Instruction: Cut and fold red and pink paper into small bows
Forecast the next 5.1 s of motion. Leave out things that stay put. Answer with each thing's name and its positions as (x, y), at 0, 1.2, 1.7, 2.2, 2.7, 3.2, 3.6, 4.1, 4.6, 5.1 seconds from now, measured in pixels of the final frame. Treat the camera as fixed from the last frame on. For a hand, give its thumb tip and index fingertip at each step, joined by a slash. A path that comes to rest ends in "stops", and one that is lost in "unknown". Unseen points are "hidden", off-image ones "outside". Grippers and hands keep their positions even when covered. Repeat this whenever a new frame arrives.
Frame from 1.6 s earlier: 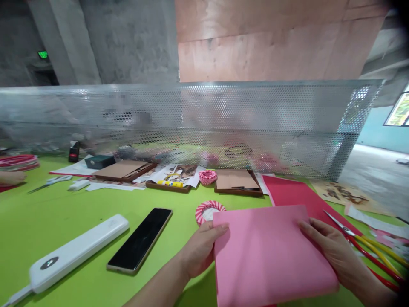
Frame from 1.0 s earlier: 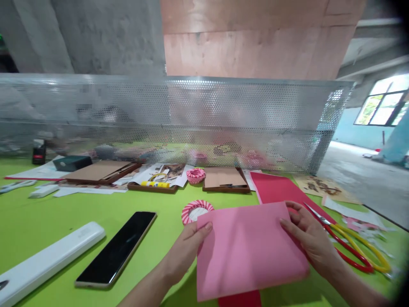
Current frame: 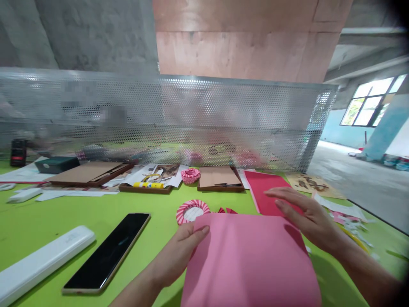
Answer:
pink paper sheet: (251, 263) (236, 239) (229, 256) (322, 284) (309, 278) (311, 278) (318, 285) (317, 282) (320, 306) (306, 298)
left hand: (212, 227)/(222, 232) (203, 219)/(209, 205) (210, 224)/(205, 210) (263, 267)/(256, 240) outside outside/(333, 295) outside/(330, 294) outside/(327, 294) outside/(311, 284) outside/(278, 276)
right hand: (278, 202)/(265, 194) (240, 188)/(234, 193) (239, 208)/(238, 218) (308, 238)/(315, 254) (307, 251)/(323, 265) (321, 254)/(313, 244) (326, 280)/(315, 262) (327, 283)/(316, 264) (327, 283)/(313, 267) (327, 283)/(314, 267)

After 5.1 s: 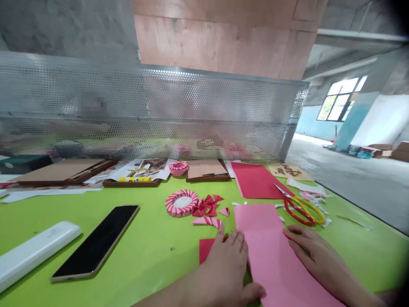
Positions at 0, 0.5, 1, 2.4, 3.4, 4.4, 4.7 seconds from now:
pink paper sheet: (273, 254) (274, 253) (274, 247) (211, 207) (198, 215) (206, 214) (203, 214)
left hand: (274, 292)/(253, 241) (268, 296)/(252, 242) (266, 304)/(251, 244) (182, 190)/(192, 189) (178, 192)/(186, 189) (187, 199)/(191, 198) (186, 197)/(191, 195)
right hand: (291, 242)/(283, 233) (291, 232)/(286, 223) (280, 230)/(294, 238) (230, 175)/(228, 179) (220, 186)/(227, 200) (221, 195)/(223, 205) (219, 196)/(222, 205)

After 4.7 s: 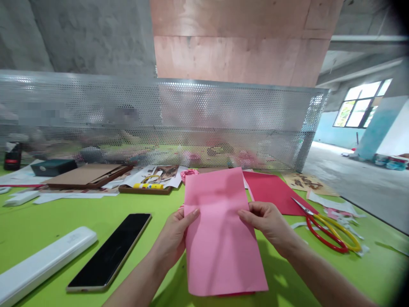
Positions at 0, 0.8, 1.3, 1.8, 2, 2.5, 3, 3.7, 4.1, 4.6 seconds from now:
pink paper sheet: (221, 231) (223, 234) (222, 234) (224, 230) (222, 233) (228, 225) (231, 233) (237, 300) outside outside
left hand: (202, 211)/(207, 208) (204, 212)/(208, 212) (203, 212)/(208, 213) (201, 209)/(209, 208) (207, 218)/(210, 210) (204, 214)/(207, 213) (202, 207)/(200, 212) (233, 253)/(225, 259) (232, 263)/(219, 273) (218, 280)/(202, 291)
right hand: (239, 212)/(241, 222) (237, 220)/(260, 233) (236, 219)/(258, 234) (241, 208)/(251, 221) (239, 212)/(249, 225) (246, 211)/(244, 216) (257, 211)/(260, 224) (235, 242)/(227, 242) (234, 255)/(244, 270) (261, 263)/(280, 277)

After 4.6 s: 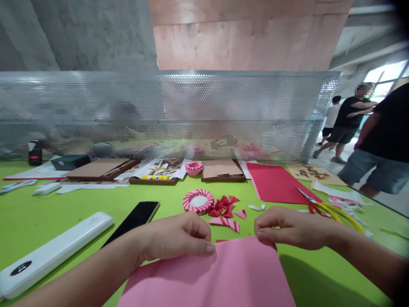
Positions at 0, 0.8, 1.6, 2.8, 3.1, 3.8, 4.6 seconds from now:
pink paper sheet: (214, 280) (231, 284) (275, 266) (236, 204) (227, 204) (225, 202) (228, 207)
left hand: (216, 252)/(203, 260) (230, 239)/(213, 248) (203, 231)/(189, 248) (218, 194)/(221, 195) (211, 196)/(215, 198) (209, 199)/(210, 198) (219, 210)/(221, 205)
right hand: (257, 239)/(274, 252) (236, 234)/(254, 243) (273, 218)/(293, 227) (268, 190)/(248, 201) (249, 204)/(245, 205) (246, 208)/(252, 216) (250, 205)/(254, 214)

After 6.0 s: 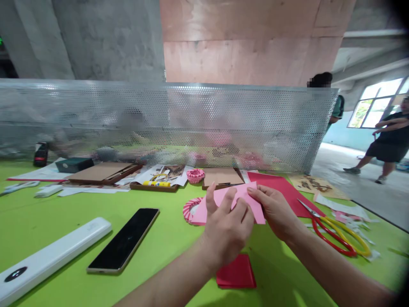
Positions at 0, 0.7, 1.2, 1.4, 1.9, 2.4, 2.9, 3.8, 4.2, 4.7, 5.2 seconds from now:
pink paper sheet: (231, 203) (271, 213) (279, 226) (279, 235) (260, 243) (254, 249) (257, 246) (243, 260) (259, 255) (264, 246) (273, 232)
left hand: (245, 214)/(254, 209) (256, 175)/(252, 186) (228, 206)/(228, 210) (225, 199)/(226, 201) (217, 192)/(215, 204) (212, 189)/(208, 201) (225, 208)/(224, 223) (239, 205)/(239, 213) (224, 220)/(220, 239) (201, 236)/(200, 257) (246, 226)/(250, 236)
right hand: (248, 189)/(246, 195) (253, 168)/(251, 174) (268, 167)/(280, 181) (272, 167)/(278, 180) (272, 185)/(270, 195) (269, 194)/(272, 207) (266, 189)/(266, 198) (243, 192)/(241, 193) (255, 182)/(255, 193) (269, 175)/(265, 184) (259, 168)/(260, 180)

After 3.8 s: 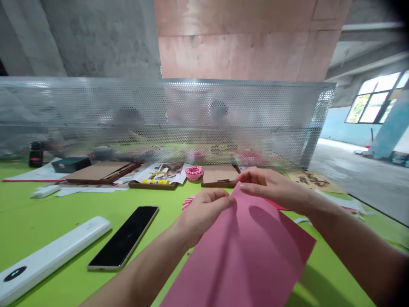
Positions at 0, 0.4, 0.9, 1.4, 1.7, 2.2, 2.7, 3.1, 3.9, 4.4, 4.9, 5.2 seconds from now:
pink paper sheet: (242, 254) (258, 249) (262, 240) (271, 226) (239, 209) (240, 229) (247, 236) (250, 239) (250, 241) (250, 243) (247, 239) (243, 237)
left hand: (237, 201)/(237, 208) (222, 216)/(219, 234) (199, 231)/(198, 252) (244, 221)/(248, 231) (220, 200)/(227, 203) (221, 220)/(226, 219) (216, 217)/(219, 213) (215, 220)/(217, 221) (214, 219)/(221, 211) (214, 220)/(222, 216) (219, 217)/(220, 212) (215, 211)/(215, 200)
right hand: (241, 187)/(239, 188) (253, 177)/(253, 188) (267, 170)/(263, 179) (257, 162)/(258, 175) (279, 168)/(268, 160) (251, 215)/(250, 220) (262, 214)/(255, 213) (267, 212)/(266, 215) (267, 214)/(269, 219) (272, 217)/(271, 220) (271, 215)/(267, 220) (268, 216)/(263, 223)

